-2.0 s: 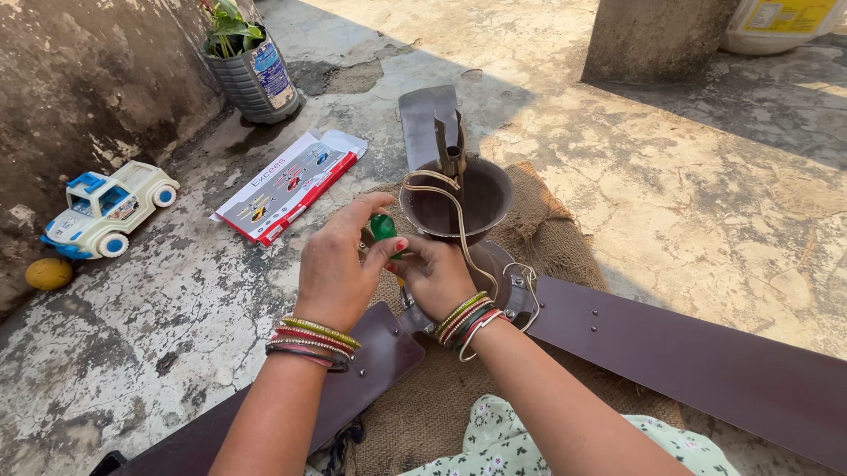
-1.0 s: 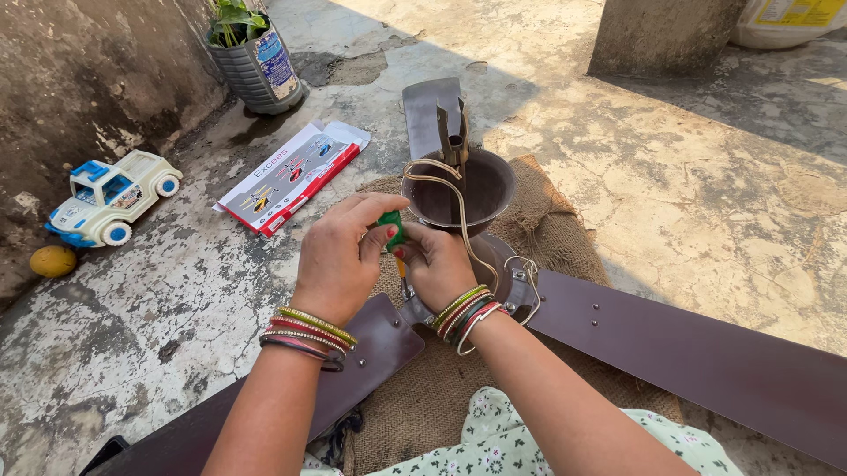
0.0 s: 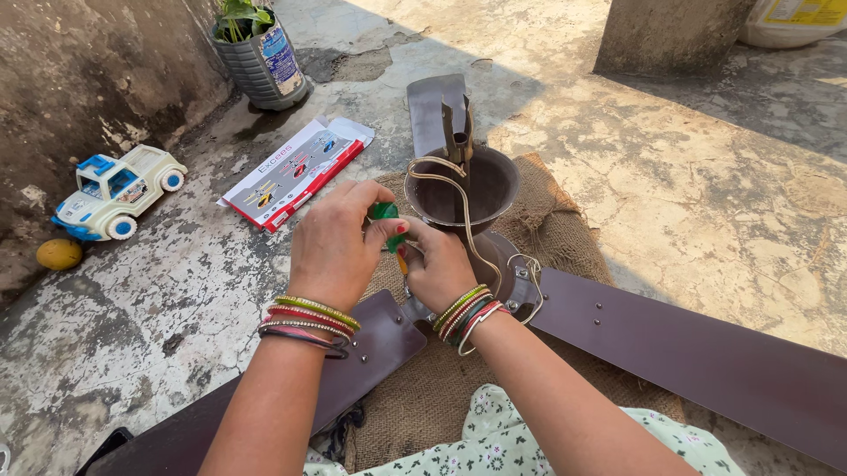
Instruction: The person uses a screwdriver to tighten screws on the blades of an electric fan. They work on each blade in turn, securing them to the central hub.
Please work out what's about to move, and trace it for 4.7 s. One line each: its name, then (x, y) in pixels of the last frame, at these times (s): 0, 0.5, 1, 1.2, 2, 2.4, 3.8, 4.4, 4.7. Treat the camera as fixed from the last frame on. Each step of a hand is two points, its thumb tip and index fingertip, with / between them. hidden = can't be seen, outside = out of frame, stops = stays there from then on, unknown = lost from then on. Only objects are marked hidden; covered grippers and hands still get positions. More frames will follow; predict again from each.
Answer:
green-handled screwdriver: (394, 242) (395, 243) (394, 245) (392, 245) (411, 374) (452, 414) stops
left hand: (400, 224)/(385, 204) (393, 223)/(381, 199) (402, 239)/(383, 212) (414, 234)/(372, 216) (376, 295)/(375, 282) (403, 292)/(406, 287) (336, 298)/(342, 304) (359, 229)/(361, 237) (372, 242)/(369, 243)
right hand: (401, 251)/(390, 227) (401, 252)/(391, 221) (394, 258)/(387, 226) (384, 259)/(380, 234) (434, 388)/(428, 370) (419, 350)/(423, 351) (414, 307)/(422, 303) (419, 294)/(419, 295) (421, 294)/(422, 298)

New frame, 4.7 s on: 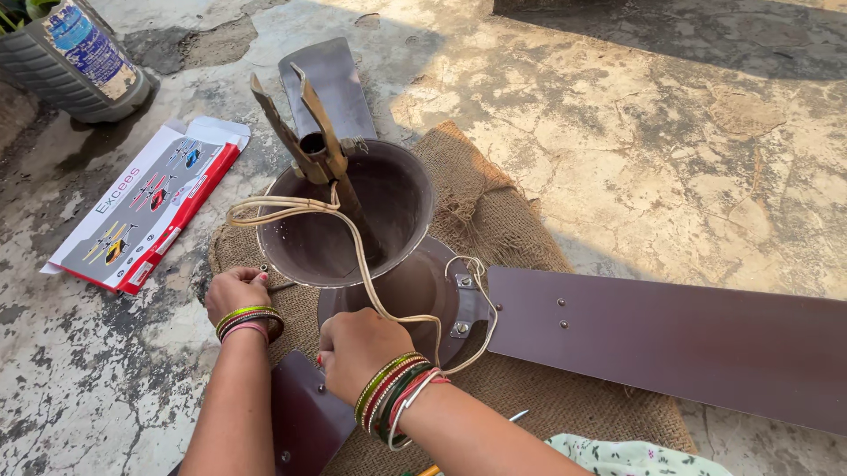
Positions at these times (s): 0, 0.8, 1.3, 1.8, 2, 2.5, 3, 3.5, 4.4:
green-handled screwdriver: (434, 469) (434, 469) outside (245, 430) (246, 414) (247, 397) (273, 389) stops
left hand: (264, 277)/(261, 279) (272, 461)/(275, 439) outside (201, 458)/(179, 435) (207, 430)/(168, 406) (210, 407)/(152, 384) (245, 396)/(190, 372) (242, 395)/(187, 369) (242, 392)/(183, 365)
right hand: (326, 361)/(330, 363) (365, 391)/(360, 387) (415, 441)/(407, 427) (380, 424)/(347, 407) (398, 396)/(372, 375) (399, 417)/(357, 367) (407, 418)/(355, 370) (400, 417)/(356, 372) (398, 417)/(355, 371)

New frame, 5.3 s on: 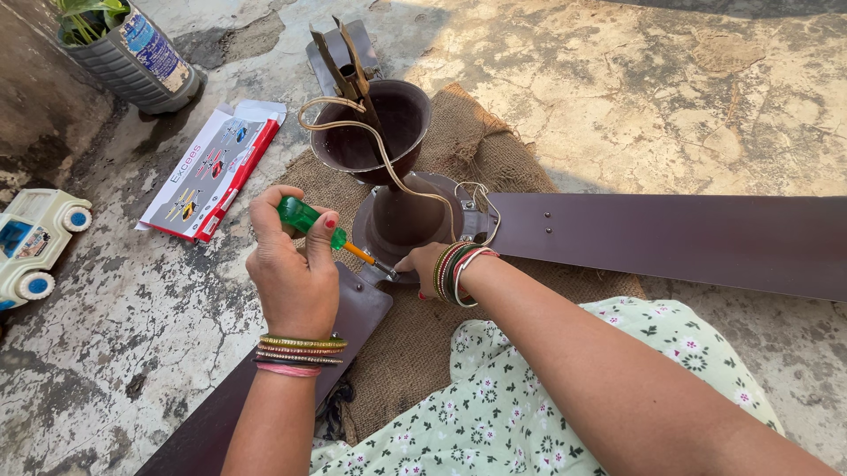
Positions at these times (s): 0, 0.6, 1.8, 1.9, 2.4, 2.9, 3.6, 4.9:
green-handled screwdriver: (339, 239) (338, 239) (346, 226) (343, 228) (354, 232) (365, 236) (344, 228) (346, 249)
left hand: (334, 212)/(298, 196) (336, 207)/(296, 194) (274, 136)/(303, 203) (267, 144)/(305, 203) (272, 154)/(319, 207) (290, 149)/(323, 199) (301, 131)/(321, 192) (296, 159)/(328, 215)
right hand: (429, 297)/(395, 269) (377, 269)/(366, 247) (344, 244)/(336, 229) (350, 247)/(337, 233) (360, 252)/(340, 239) (366, 247)/(346, 235) (353, 243)/(347, 225) (358, 248)/(334, 224)

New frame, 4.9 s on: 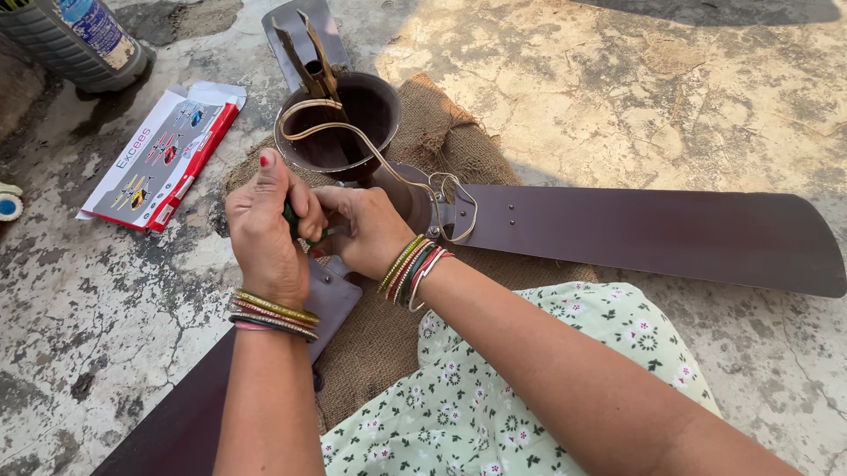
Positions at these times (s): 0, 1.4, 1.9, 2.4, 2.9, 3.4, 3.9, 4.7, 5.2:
green-handled screwdriver: (315, 243) (315, 236) (318, 242) (321, 247) (334, 233) (329, 232) stops
left hand: (261, 149)/(297, 208) (252, 147)/(289, 208) (208, 182)/(278, 215) (302, 152)/(307, 215) (275, 155)/(312, 205) (236, 163)/(292, 206) (245, 134)/(271, 193) (222, 171)/(272, 204) (262, 129)/(289, 190)
right hand: (327, 241)/(302, 216) (319, 258)/(311, 235) (323, 254)/(312, 234) (324, 262)/(319, 240) (335, 247)/(328, 231) (329, 246)/(319, 223) (328, 245)/(313, 224) (329, 250)/(305, 227) (333, 246)/(306, 235)

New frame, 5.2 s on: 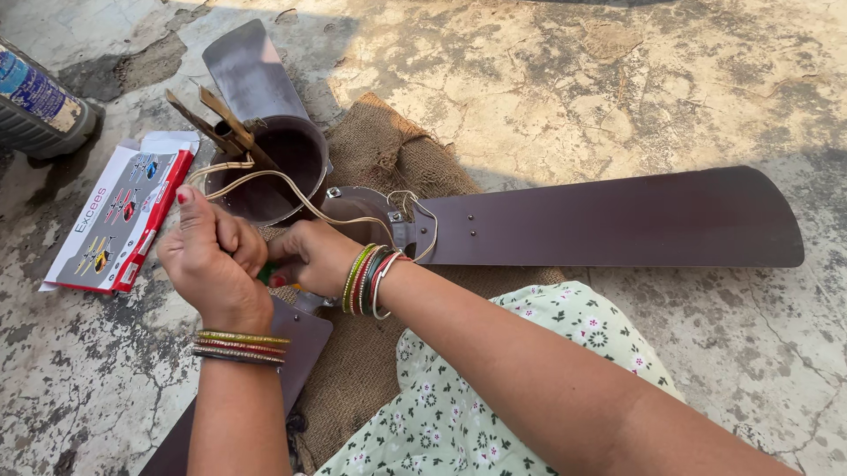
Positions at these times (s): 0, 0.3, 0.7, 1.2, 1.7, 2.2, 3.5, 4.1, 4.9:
green-handled screwdriver: (270, 274) (270, 274) (264, 286) (271, 299) (294, 288) (271, 291) (288, 274) (282, 276) (274, 279)
brown three-blade ceiling fan: (343, 227) (343, 227) (343, 227) (338, 236) (337, 239) (338, 240) (335, 236) (338, 230) (331, 241)
left hand: (176, 189)/(218, 241) (179, 205)/(229, 240) (281, 300)/(257, 286) (236, 300)/(232, 302) (260, 289)/(254, 292) (274, 304)/(263, 292) (245, 281)/(240, 273) (280, 274)/(277, 279) (241, 275)/(239, 276)
right hand: (287, 282)/(257, 275) (283, 289)/(266, 275) (282, 304)/(274, 292) (340, 291)/(322, 289) (328, 298)/(317, 315) (328, 295)/(321, 300) (332, 290)/(319, 300) (323, 279)/(322, 290) (335, 276)/(360, 294)

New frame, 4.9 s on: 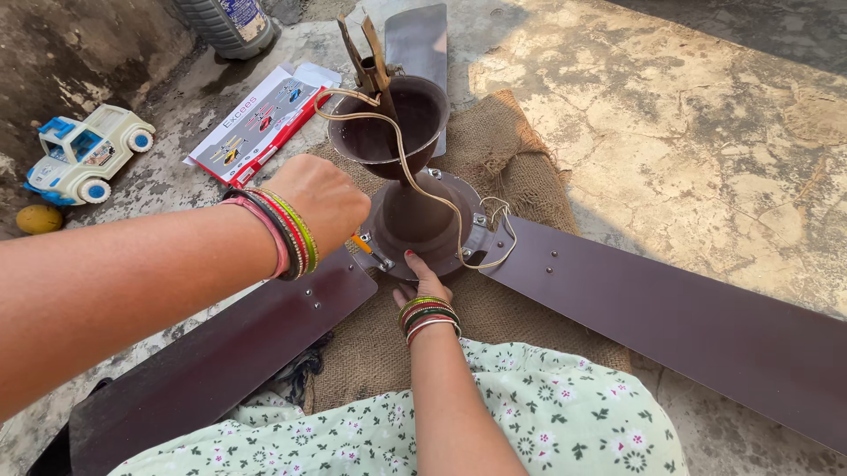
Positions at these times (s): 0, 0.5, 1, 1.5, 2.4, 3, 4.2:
green-handled screwdriver: (355, 239) (363, 253) (369, 245) (326, 252) (422, 318) (421, 250) (416, 243)
left hand: (330, 225)/(328, 224) (334, 242)/(327, 242) (354, 240)/(356, 222) (336, 239)/(319, 247) (380, 261)/(380, 259) (381, 260)/(383, 256) (396, 259)/(388, 257)
right hand: (410, 253)/(425, 277) (419, 249)/(425, 272) (419, 253)/(431, 267) (418, 252)/(421, 276) (407, 253)/(403, 271) (410, 245)/(417, 256) (409, 242)/(415, 254)

